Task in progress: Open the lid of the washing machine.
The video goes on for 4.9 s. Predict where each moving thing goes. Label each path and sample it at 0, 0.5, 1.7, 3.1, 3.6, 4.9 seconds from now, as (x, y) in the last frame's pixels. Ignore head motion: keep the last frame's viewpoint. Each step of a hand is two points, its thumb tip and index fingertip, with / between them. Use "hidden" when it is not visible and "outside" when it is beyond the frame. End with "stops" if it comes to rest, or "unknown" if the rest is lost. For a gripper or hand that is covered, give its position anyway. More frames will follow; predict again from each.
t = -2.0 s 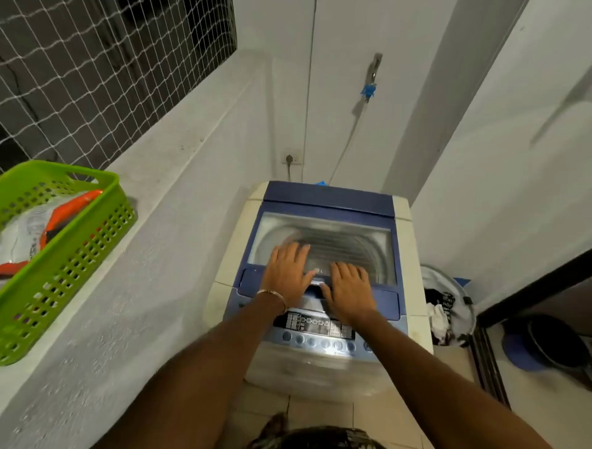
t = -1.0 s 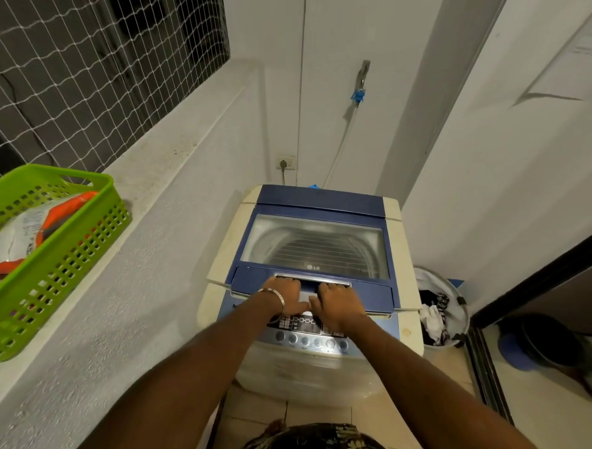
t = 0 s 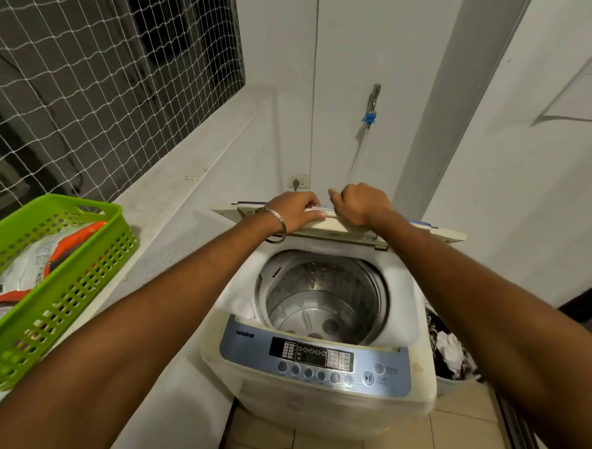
washing machine lid: (335, 225) (339, 208) (337, 193) (338, 196) (338, 195) (322, 192)
left hand: (325, 213)/(317, 211) (323, 179)/(322, 185) (333, 133)/(319, 143) (333, 133)/(328, 130) (314, 144)/(313, 141) (459, 292)/(452, 273)
right hand: (330, 190)/(346, 205) (337, 160)/(351, 185) (347, 136)/(350, 142) (346, 135)/(353, 130) (371, 150)/(373, 139) (543, 314)/(549, 291)

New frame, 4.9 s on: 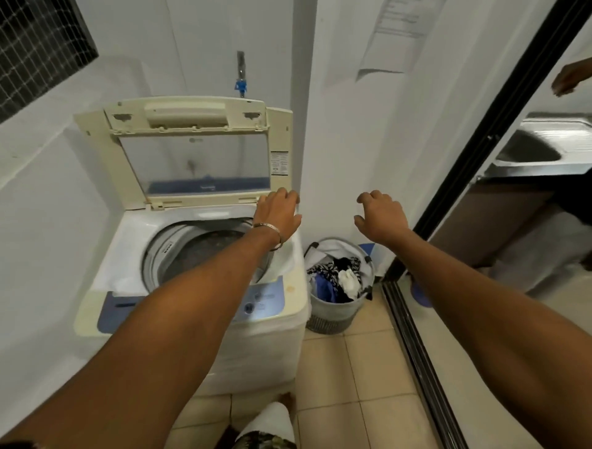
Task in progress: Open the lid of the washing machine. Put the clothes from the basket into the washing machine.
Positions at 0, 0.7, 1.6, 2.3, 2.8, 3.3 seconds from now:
bundle of leaf-print, blue and white clothes: (336, 280) (336, 280) (337, 273) (333, 295) (331, 301) (335, 292)
left hand: (300, 213)/(295, 200) (338, 212)/(332, 203) (342, 277)/(324, 262) (333, 294)/(307, 285) (319, 288)/(303, 298) (322, 282)/(319, 293)
right hand: (358, 216)/(362, 199) (374, 212)/(375, 203) (354, 275)/(342, 257) (341, 291)/(343, 275) unknown

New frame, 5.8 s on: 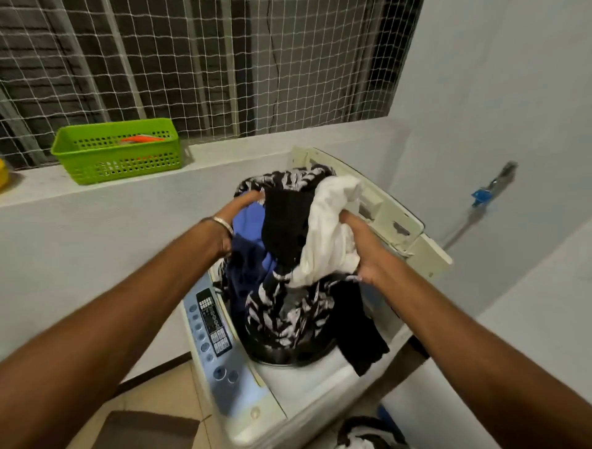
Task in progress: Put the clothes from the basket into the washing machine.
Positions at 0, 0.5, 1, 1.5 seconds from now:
bundle of leaf-print, blue and white clothes: (296, 259) (285, 310) (291, 339) (291, 339)
left hand: (263, 192)/(267, 206) (269, 274)/(257, 284) (277, 296)/(277, 300) (391, 391)/(390, 402)
right hand: (332, 211)/(324, 225) (299, 286)/(299, 287) (307, 305)/(306, 306) (399, 393)/(394, 395)

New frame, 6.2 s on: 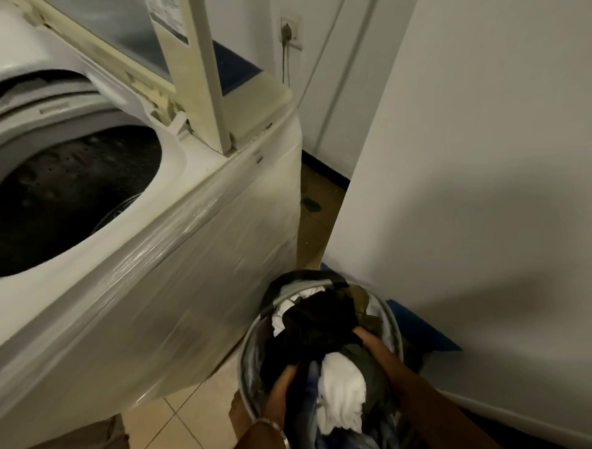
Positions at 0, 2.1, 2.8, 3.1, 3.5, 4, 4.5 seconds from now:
bundle of black, plaid, olive and white clothes: hidden hidden hidden outside (69, 186) (83, 214) (83, 214)

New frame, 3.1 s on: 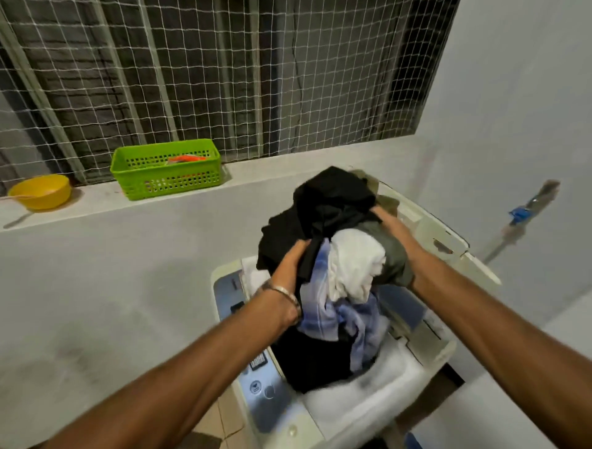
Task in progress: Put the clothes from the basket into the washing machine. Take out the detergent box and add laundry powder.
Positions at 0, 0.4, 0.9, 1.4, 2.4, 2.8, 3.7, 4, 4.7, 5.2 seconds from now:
bundle of black, plaid, olive and white clothes: (333, 273) (316, 332) (303, 326) stops
white detergent drawer: (352, 294) (352, 294) (352, 294) (352, 294) (352, 294) (350, 294) (350, 295) (350, 297) (341, 294) (339, 294)
left hand: (309, 242)/(327, 252) (306, 302)/(307, 312) (309, 333)/(301, 329) (296, 331)/(295, 332) (343, 277)/(344, 288) (347, 279)/(346, 287) (344, 280)/(345, 291) (343, 279)/(344, 291) (332, 281)/(331, 288) (331, 283)/(331, 293)
right hand: (379, 244)/(370, 246) (324, 292)/(328, 301) (334, 326)/(336, 329) (295, 321)/(296, 326) (352, 294)/(351, 301) (356, 294)/(351, 297) (352, 301)/(347, 299) (349, 302)/(344, 299) (344, 294)/(341, 302) (346, 293)/(341, 301)

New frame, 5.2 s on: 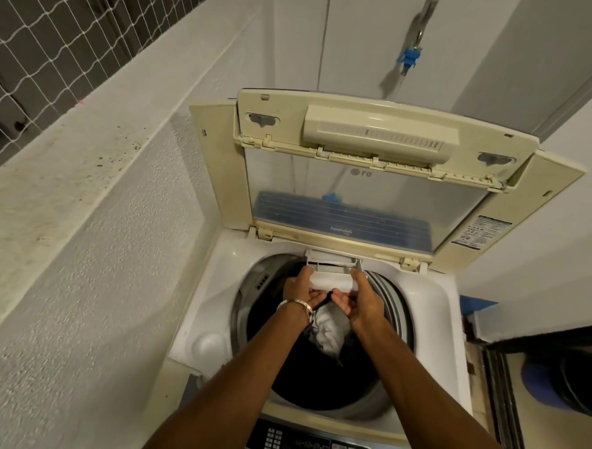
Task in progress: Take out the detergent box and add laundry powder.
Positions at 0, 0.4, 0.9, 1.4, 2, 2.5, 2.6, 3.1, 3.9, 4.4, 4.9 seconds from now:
white detergent drawer: (332, 273) (332, 272) (328, 275) (312, 277) (224, 260) (21, 219) outside outside outside outside outside
left hand: (315, 270)/(319, 279) (313, 267)/(318, 277) (304, 269)/(310, 278) (284, 288)/(290, 286) (195, 272)/(201, 279) (14, 239)/(35, 258) outside/(19, 238) outside/(3, 253) (4, 237)/(20, 247) outside unknown
right hand: (347, 270)/(343, 280) (347, 269)/(342, 279) (338, 278)/(333, 284) (326, 294)/(320, 284) (256, 245)/(250, 251) (99, 166)/(120, 185) (64, 161)/(95, 178) (35, 162)/(77, 178) (33, 176)/(71, 186) outside outside

